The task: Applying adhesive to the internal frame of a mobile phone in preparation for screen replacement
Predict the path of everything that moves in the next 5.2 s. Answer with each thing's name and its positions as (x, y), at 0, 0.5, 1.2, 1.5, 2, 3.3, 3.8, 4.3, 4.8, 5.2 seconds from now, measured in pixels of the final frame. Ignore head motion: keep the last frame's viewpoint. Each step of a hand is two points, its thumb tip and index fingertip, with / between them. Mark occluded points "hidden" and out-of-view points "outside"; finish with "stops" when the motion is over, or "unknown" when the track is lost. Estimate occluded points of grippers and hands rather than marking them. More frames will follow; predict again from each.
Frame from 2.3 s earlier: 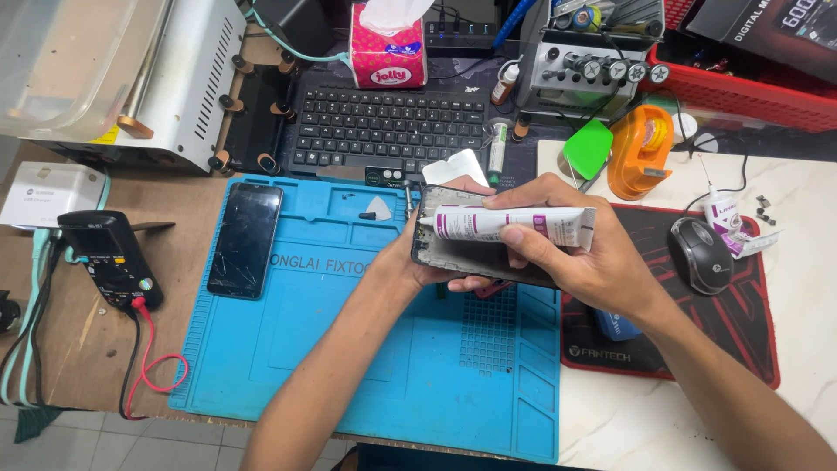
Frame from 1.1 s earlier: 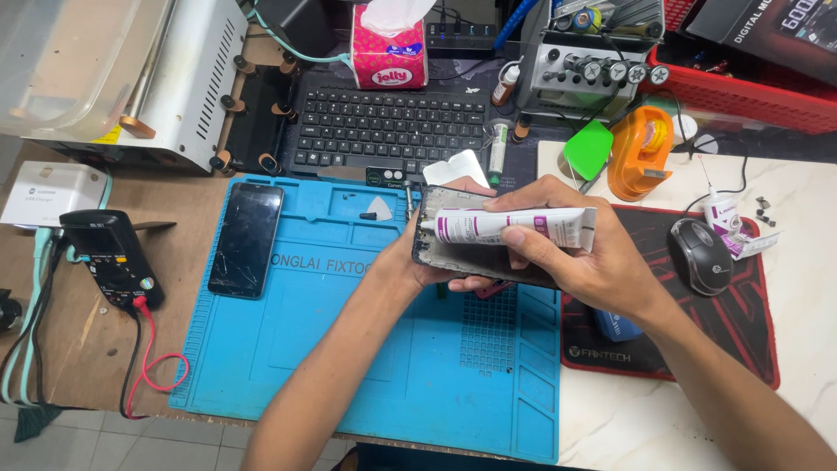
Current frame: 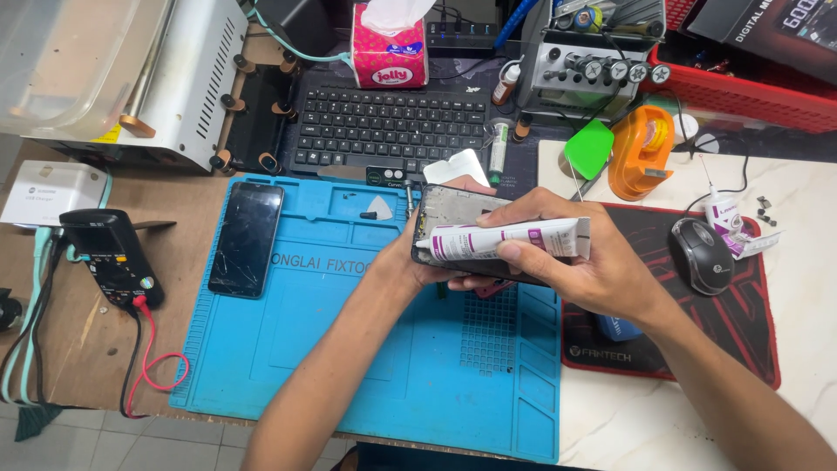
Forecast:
gray metal phone frame: (494, 238) (494, 238) (494, 238) (496, 239) (461, 162) (469, 182) (473, 182) (473, 183) (473, 183) (482, 204)
white and purple adhesive tube: (506, 241) (505, 245) (506, 249) (514, 250) (591, 154) (535, 204) (534, 204) (532, 207) (528, 215) (519, 243)
left hand: (492, 189)/(508, 251) (491, 189)/(491, 237) (492, 189)/(495, 242) (497, 183)/(502, 245) (425, 150)/(483, 140) (426, 135)/(508, 142) (430, 137)/(507, 146) (432, 138)/(508, 143) (433, 137)/(513, 148) (472, 149)/(517, 166)
right hand: (507, 248)/(488, 226) (506, 255)/(487, 233) (506, 257)/(486, 235) (511, 257)/(493, 236) (593, 155)/(578, 131) (531, 213)/(516, 181) (528, 215)/(514, 182) (527, 215)/(513, 184) (524, 223)/(508, 195) (517, 256)/(498, 227)

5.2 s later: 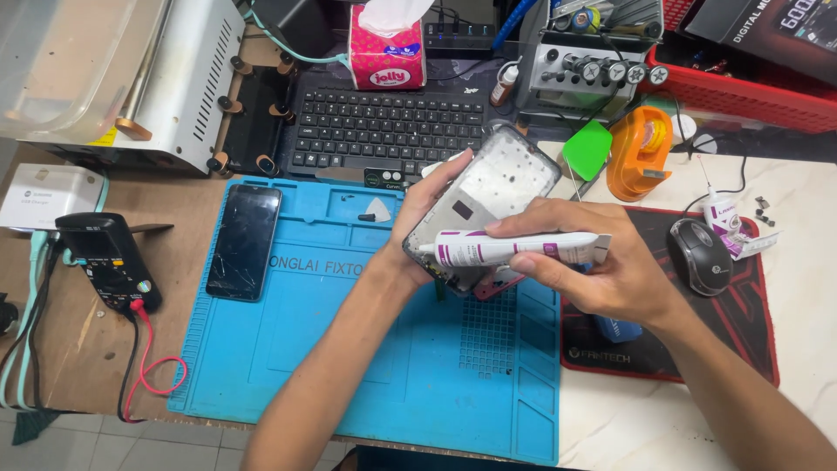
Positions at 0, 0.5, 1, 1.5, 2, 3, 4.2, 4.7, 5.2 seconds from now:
gray metal phone frame: (481, 208) (488, 214) (487, 213) (485, 210) (480, 204) (473, 197) stops
white and purple adhesive tube: (519, 249) (510, 253) (511, 252) (511, 251) (513, 247) (587, 167) (542, 224) (529, 224) (529, 229)
left hand: (471, 153)/(517, 170) (478, 159)/(523, 174) (476, 158)/(518, 172) (472, 156)/(504, 177) (461, 152)/(498, 165) (430, 139)/(507, 158) (428, 133)/(506, 138) stops
right hand: (517, 262)/(498, 232) (508, 269)/(489, 237) (509, 265)/(489, 235) (509, 265)/(489, 238) (511, 258)/(495, 230) (588, 166)/(563, 144) (537, 237)/(525, 204) (524, 240)/(510, 206) (524, 241)/(512, 212)

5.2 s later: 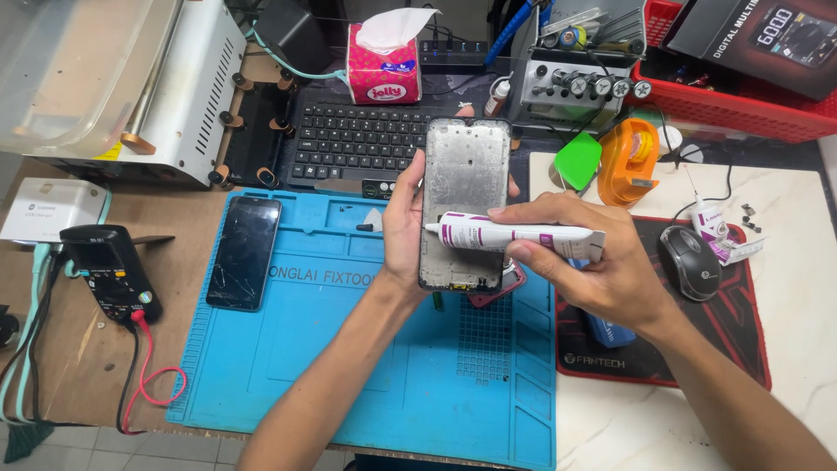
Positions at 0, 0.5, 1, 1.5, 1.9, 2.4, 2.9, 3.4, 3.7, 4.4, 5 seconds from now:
gray metal phone frame: (464, 204) (466, 207) (473, 189) (528, 148) (516, 146) (512, 144) (514, 146) (515, 145) (514, 145) (518, 148) (520, 149)
white and purple adhesive tube: (519, 237) (520, 240) (567, 184) (595, 182) (565, 208) (557, 216) (557, 215) (559, 209) (561, 206) (585, 178) (575, 189)
left hand: (424, 149)/(500, 156) (425, 151)/(501, 157) (458, 136)/(511, 145) (510, 81)/(563, 61) (481, 87)/(525, 47) (474, 85)/(518, 47) (476, 89)/(523, 53) (473, 87)/(520, 49) (474, 89)/(519, 48) (478, 88)/(527, 51) (480, 88)/(527, 51)
right hand: (515, 249)/(503, 221) (516, 250)/(501, 222) (565, 186)/(547, 163) (590, 189)/(576, 159) (555, 225)/(540, 189) (547, 238)/(534, 202) (548, 231)/(533, 199) (553, 221)/(536, 190) (555, 219)/(538, 187) (578, 184)/(567, 157) (569, 195)/(557, 167)

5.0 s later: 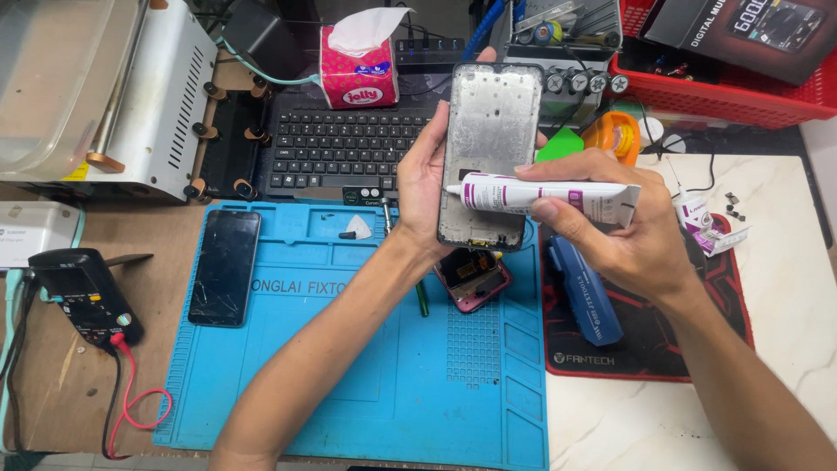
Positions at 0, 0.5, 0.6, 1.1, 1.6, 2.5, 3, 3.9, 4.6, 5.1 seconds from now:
right hand: (540, 204)/(527, 175) (538, 208)/(525, 177) (540, 204)/(528, 174) (538, 208)/(525, 178) (538, 210)/(525, 181) (537, 215)/(524, 188) (534, 218)/(521, 191) (532, 219)/(518, 190) (540, 208)/(527, 182) (547, 200)/(533, 174)

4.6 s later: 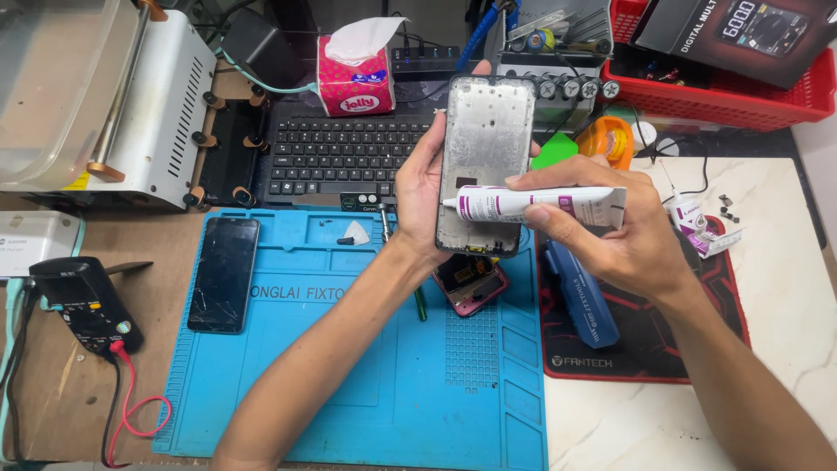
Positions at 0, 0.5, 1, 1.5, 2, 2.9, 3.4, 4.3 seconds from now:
gray metal phone frame: (487, 166) (491, 169) (492, 165) (490, 117) (466, 150) (455, 217) (445, 241) (463, 252)
white and purple adhesive tube: (539, 205) (545, 198) (599, 143) (695, 84) (713, 83) (540, 179) (539, 189) (547, 194)
left hand: (443, 108)/(488, 68) (450, 111)/(493, 69) (454, 115)/(515, 118) (472, 125)/(463, 72) (410, 167)/(426, 122) (401, 186)/(466, 175) (416, 200)/(490, 217) (429, 218)/(483, 207)
right hand: (533, 212)/(520, 186) (540, 204)/(526, 178) (594, 144)/(587, 120) (697, 99)/(700, 58) (721, 92)/(717, 54) (540, 188)/(525, 155) (535, 195)/(525, 165) (546, 201)/(537, 172)

